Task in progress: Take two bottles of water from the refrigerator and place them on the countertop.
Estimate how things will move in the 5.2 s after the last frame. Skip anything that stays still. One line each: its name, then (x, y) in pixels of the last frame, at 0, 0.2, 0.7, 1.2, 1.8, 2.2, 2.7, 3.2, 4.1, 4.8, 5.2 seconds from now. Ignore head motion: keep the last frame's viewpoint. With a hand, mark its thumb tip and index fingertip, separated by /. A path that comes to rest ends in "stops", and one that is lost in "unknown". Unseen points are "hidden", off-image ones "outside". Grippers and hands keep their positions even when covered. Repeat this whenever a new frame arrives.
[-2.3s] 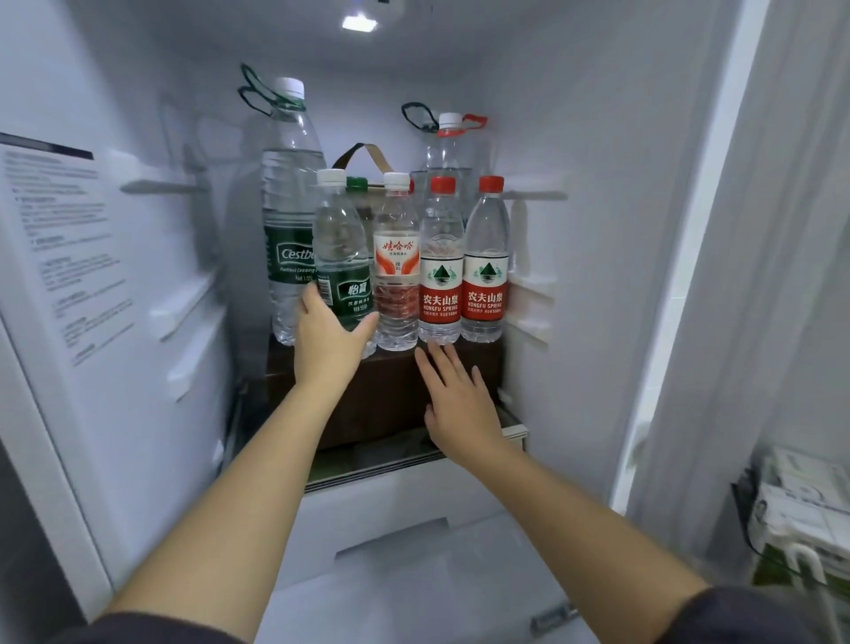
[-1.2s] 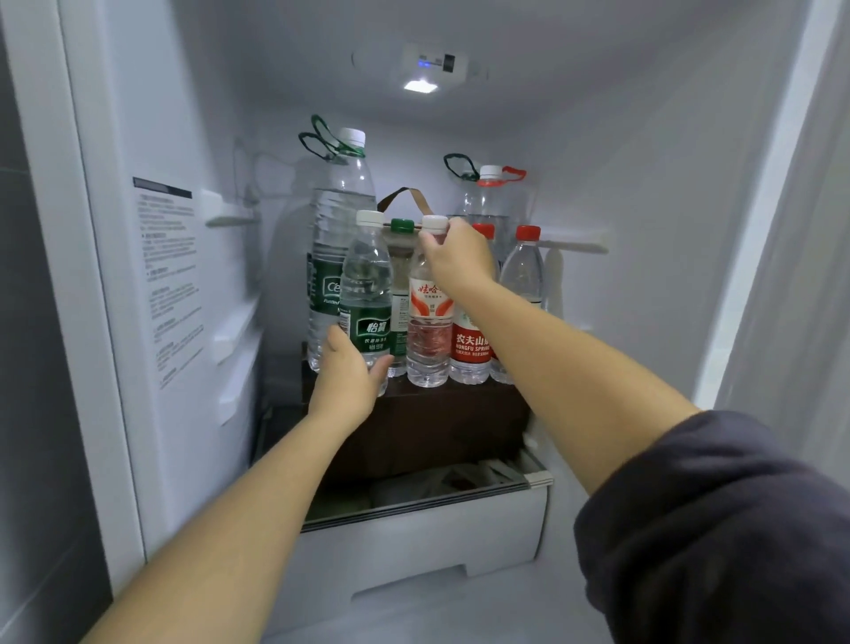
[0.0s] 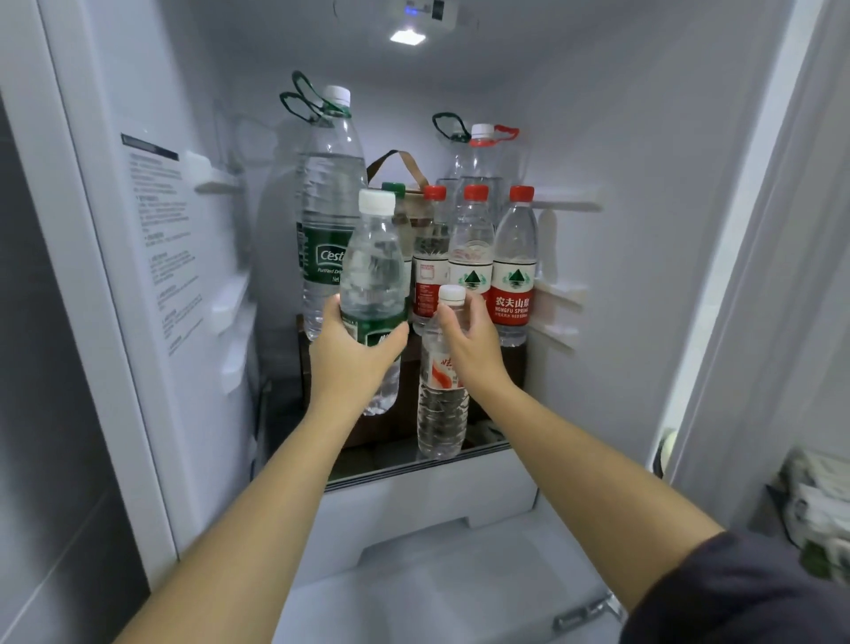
small white-capped bottle with green label: (373, 300) (370, 378) (378, 386) (613, 584) hidden hidden hidden hidden hidden hidden hidden
small white-capped bottle with red-and-white label: (444, 374) (445, 374) (454, 379) (632, 498) hidden hidden hidden hidden hidden hidden hidden
left hand: (404, 323)/(367, 300) (404, 396)/(365, 371) (409, 399)/(373, 379) (575, 538)/(535, 488) unknown
right hand: (440, 306)/(445, 289) (427, 334)/(453, 305) (422, 389)/(452, 356) (596, 551)/(613, 483) unknown

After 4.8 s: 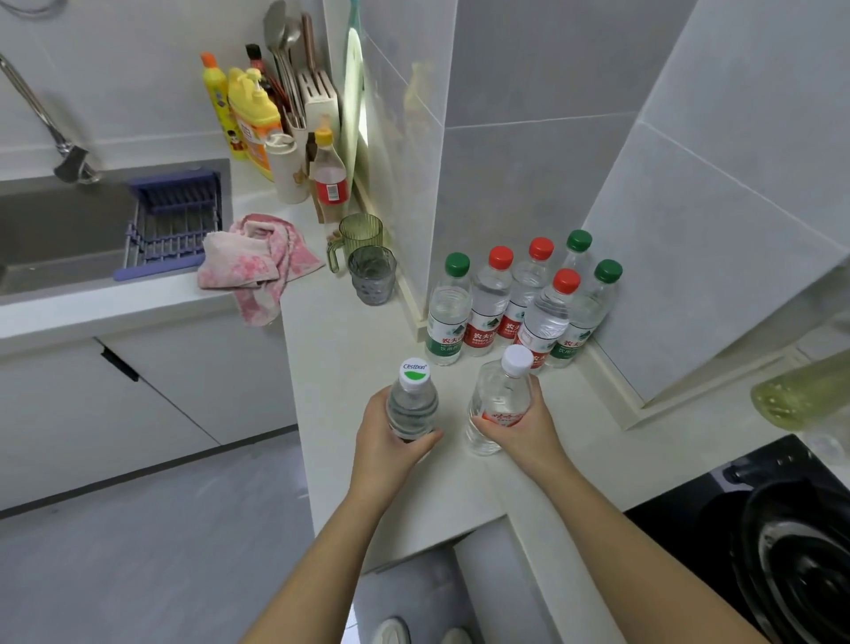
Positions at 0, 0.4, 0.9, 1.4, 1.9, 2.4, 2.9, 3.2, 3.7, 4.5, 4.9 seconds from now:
small white-capped bottle with green label: (412, 409) (421, 400) (454, 369) (465, 352) (467, 343) (468, 341) (469, 342) (471, 343) (469, 343) (476, 356) (476, 356)
small white-capped bottle with red-and-white label: (501, 401) (505, 393) (511, 361) (513, 338) (513, 324) stops
left hand: (439, 435)/(409, 394) (435, 443)/(413, 406) (465, 411)/(439, 378) (473, 392)/(447, 376) (480, 382)/(439, 343) (482, 383)/(445, 332) (483, 390)/(436, 331) (477, 390)/(424, 333) (476, 390)/(422, 332) (404, 544)/(335, 469) outside
right hand: (476, 425)/(500, 374) (473, 426)/(507, 401) (479, 404)/(510, 377) (493, 392)/(518, 380) (490, 378)/(509, 377) (490, 376)/(516, 374) (497, 387)/(567, 367) (496, 378)/(565, 360) (497, 381)/(564, 359) (465, 510)/(514, 433) outside/(298, 616)

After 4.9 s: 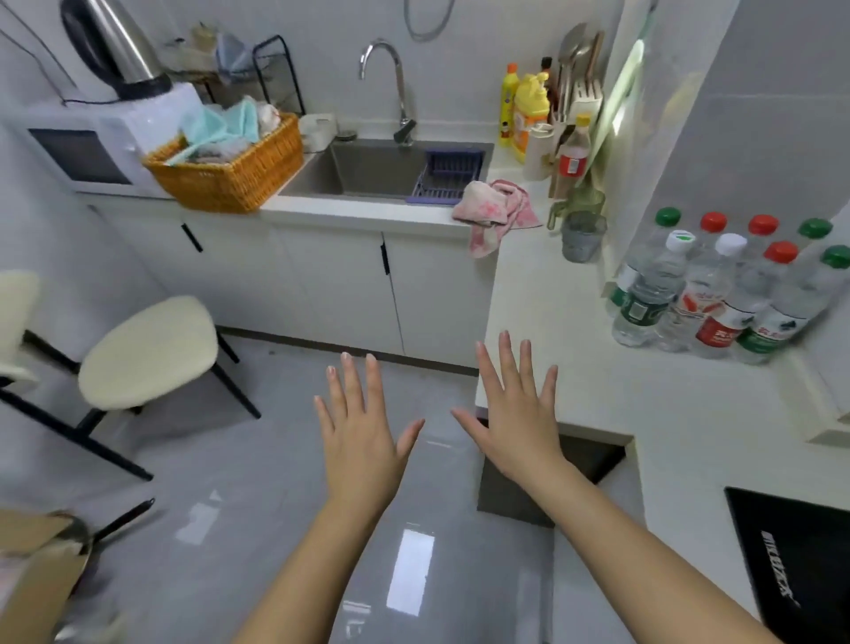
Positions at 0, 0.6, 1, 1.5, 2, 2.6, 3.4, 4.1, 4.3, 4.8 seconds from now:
left hand: (419, 414)/(368, 360) outside outside outside unknown
right hand: (452, 403)/(487, 338) outside/(57, 536) outside outside unknown

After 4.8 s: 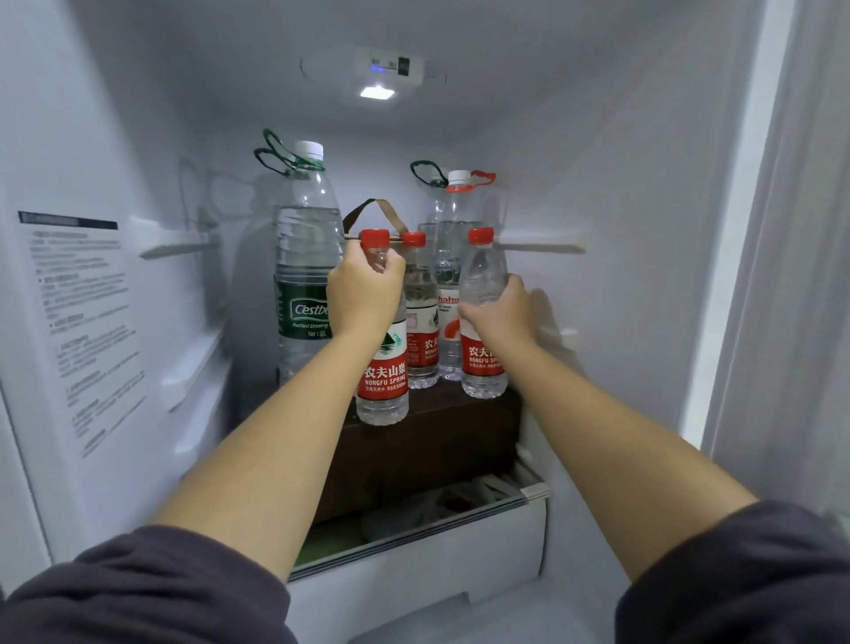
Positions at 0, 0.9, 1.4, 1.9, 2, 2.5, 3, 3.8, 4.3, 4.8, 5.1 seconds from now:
red-capped water bottle: (381, 332) (381, 327) (412, 342) (606, 569) outside hidden hidden hidden hidden hidden hidden
red-capped water bottle: (483, 313) (465, 320) (515, 356) (782, 551) outside hidden hidden hidden hidden hidden hidden
left hand: (388, 249)/(382, 266) (406, 330)/(380, 317) (444, 355)/(405, 326) (718, 636)/(620, 546) outside/(760, 639) unknown
right hand: (455, 304)/(491, 285) (435, 344)/(451, 320) (476, 386)/(512, 357) outside/(760, 566) outside unknown

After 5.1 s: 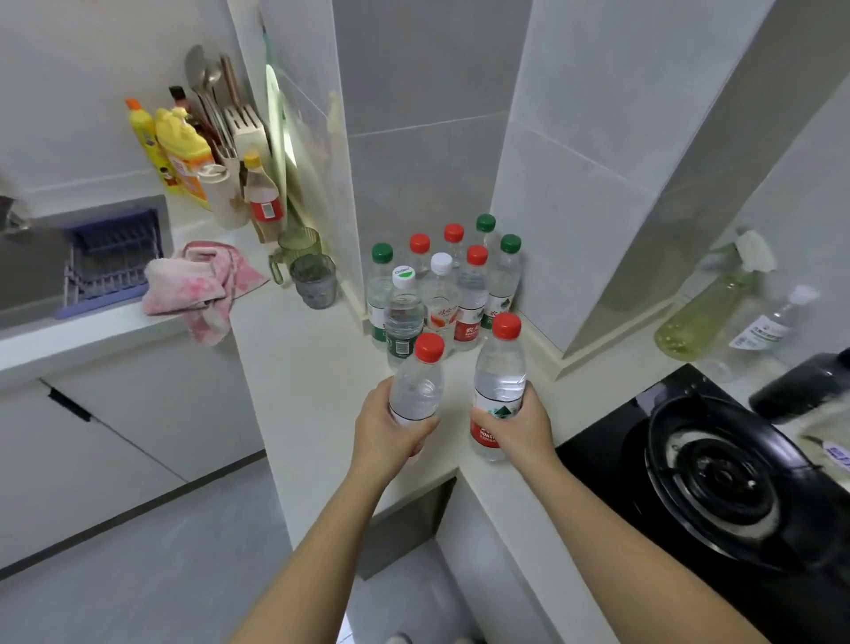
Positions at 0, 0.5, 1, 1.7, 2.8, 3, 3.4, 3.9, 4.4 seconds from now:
red-capped water bottle: (417, 392) (424, 383) (449, 361) (486, 327) (490, 322) stops
red-capped water bottle: (498, 388) (491, 383) (506, 360) (526, 320) (525, 308) stops
left hand: (438, 420)/(414, 389) (445, 409)/(419, 375) (461, 400)/(444, 372) (491, 364)/(467, 351) (489, 361)/(463, 352) (490, 360)/(464, 352) (453, 373)/(435, 374) (413, 379)/(408, 380) (397, 379)/(379, 364)
right hand: (469, 411)/(495, 385) (466, 413)/(485, 391) (475, 392)/(504, 380) (500, 360)/(524, 341) (507, 354)/(523, 343) (507, 354)/(523, 343) (485, 369)/(524, 337) (478, 366)/(517, 335) (476, 367)/(516, 335)

